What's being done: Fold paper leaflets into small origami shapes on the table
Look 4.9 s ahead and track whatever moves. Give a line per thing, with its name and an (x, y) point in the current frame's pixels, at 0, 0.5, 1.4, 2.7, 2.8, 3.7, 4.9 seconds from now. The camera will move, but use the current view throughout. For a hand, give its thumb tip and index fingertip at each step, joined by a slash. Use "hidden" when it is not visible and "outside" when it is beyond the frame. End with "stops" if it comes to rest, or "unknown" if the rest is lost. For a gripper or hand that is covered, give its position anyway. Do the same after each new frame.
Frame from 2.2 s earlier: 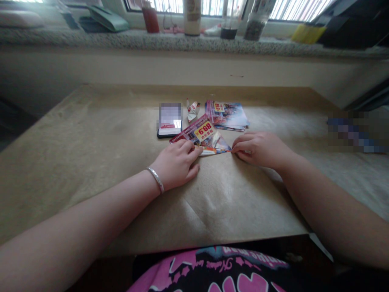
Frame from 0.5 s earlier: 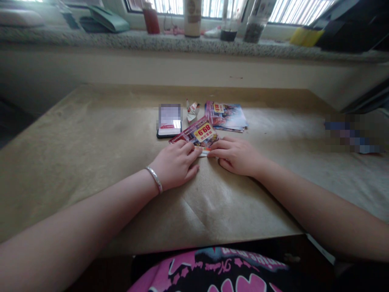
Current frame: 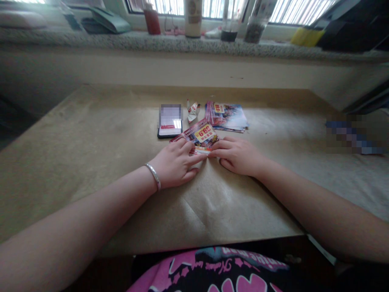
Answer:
colourful folded paper leaflet: (201, 140) (201, 139) (202, 141) (203, 141) (203, 141) (204, 142) (212, 145)
left hand: (198, 169)/(206, 156) (197, 169)/(203, 158) (183, 164)/(192, 164) (186, 165)/(195, 164) (185, 164)/(193, 164) (179, 163)/(185, 168) (188, 162)/(192, 163)
right hand: (220, 159)/(209, 158) (222, 158)/(209, 157) (222, 159)/(210, 158) (227, 161)/(213, 158) (229, 161)/(215, 158) (242, 153)/(234, 158) (234, 144)/(224, 131)

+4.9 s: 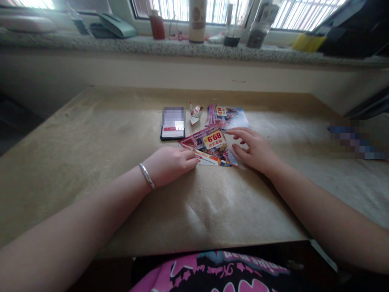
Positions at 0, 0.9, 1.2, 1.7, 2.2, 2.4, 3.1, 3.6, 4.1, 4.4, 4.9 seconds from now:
colourful folded paper leaflet: (213, 148) (215, 161) (212, 151) (212, 142) (214, 146) (216, 146) (220, 149) (221, 147) (221, 149) (220, 149) (213, 148)
left hand: (188, 164)/(192, 165) (194, 158)/(200, 157) (199, 164)/(204, 154) (199, 166)/(203, 153) (200, 173)/(206, 155) (200, 176)/(208, 158) (198, 178)/(209, 163) (196, 167)/(204, 157) (197, 168)/(206, 158) stops
right hand: (235, 146)/(225, 133) (228, 153)/(226, 155) (229, 144)/(226, 145) (222, 155)/(219, 144) (224, 160)/(221, 159) (229, 163)/(225, 166) (231, 159)/(224, 162) (226, 147)/(231, 148) (230, 151)/(234, 151) (229, 148)/(222, 142) (211, 152)/(215, 153)

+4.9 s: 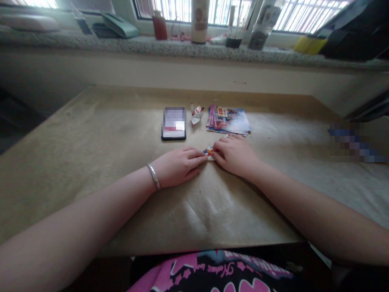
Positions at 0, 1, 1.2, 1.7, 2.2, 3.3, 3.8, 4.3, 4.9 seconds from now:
left hand: (200, 170)/(209, 160) (199, 168)/(206, 160) (198, 167)/(204, 160) (198, 166)/(203, 160) (200, 166)/(204, 161) (197, 164)/(200, 161) (198, 163)/(200, 161) (190, 163)/(196, 162) (186, 161)/(191, 163)

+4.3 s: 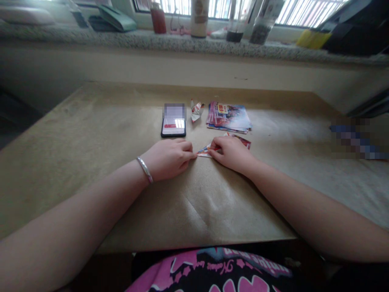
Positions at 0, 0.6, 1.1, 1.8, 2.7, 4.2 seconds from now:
left hand: (188, 160)/(195, 159) (185, 158)/(190, 159) (196, 161)/(200, 159) (199, 163)/(200, 159) (196, 159)/(203, 157) (194, 160)/(202, 160)
right hand: (210, 151)/(213, 153) (210, 152)/(213, 153) (209, 151)/(212, 152) (208, 150)/(208, 151) (211, 145)/(207, 144) (212, 160)/(204, 158)

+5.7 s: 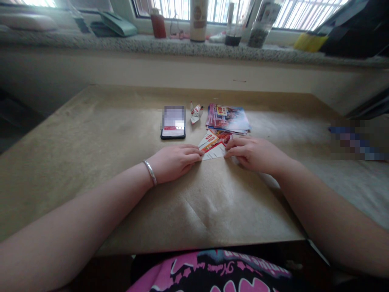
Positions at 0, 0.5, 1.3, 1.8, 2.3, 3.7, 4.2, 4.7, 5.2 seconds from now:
left hand: (194, 162)/(202, 163) (194, 162)/(201, 163) (194, 162)/(201, 163) (198, 163)/(206, 161) (193, 164)/(199, 166) (177, 166)/(187, 170) (184, 162)/(189, 166) (191, 159)/(196, 165) (194, 163)/(204, 153)
right hand: (237, 155)/(226, 158) (240, 153)/(230, 159) (238, 147)/(233, 149) (222, 159)/(209, 160) (224, 158)/(210, 161) (234, 155)/(227, 162) (244, 151)/(238, 157) (232, 143)/(232, 140) (224, 150)/(220, 144)

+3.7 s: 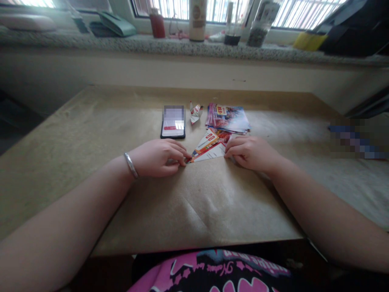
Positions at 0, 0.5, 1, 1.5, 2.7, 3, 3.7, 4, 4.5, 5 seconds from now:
colourful folded paper leaflet: (212, 146) (212, 146) (210, 144) (209, 147) (209, 155) (208, 155) (206, 156) (205, 156) (205, 152) (205, 147)
left hand: (175, 165)/(185, 169) (182, 161)/(187, 165) (189, 159)/(195, 164) (192, 162)/(202, 152) (199, 168)/(207, 160) (198, 165)/(209, 161) (191, 160)/(196, 158) (190, 161)/(195, 154) (182, 160)/(187, 160) (186, 156)/(186, 157)
right hand: (232, 154)/(226, 161) (242, 150)/(236, 156) (230, 142)/(231, 139) (222, 149)/(219, 143) (224, 157)/(229, 158) (221, 161)/(214, 153) (220, 161)/(213, 156) (222, 161)/(215, 159) (222, 161)/(216, 160) (225, 163)/(218, 160)

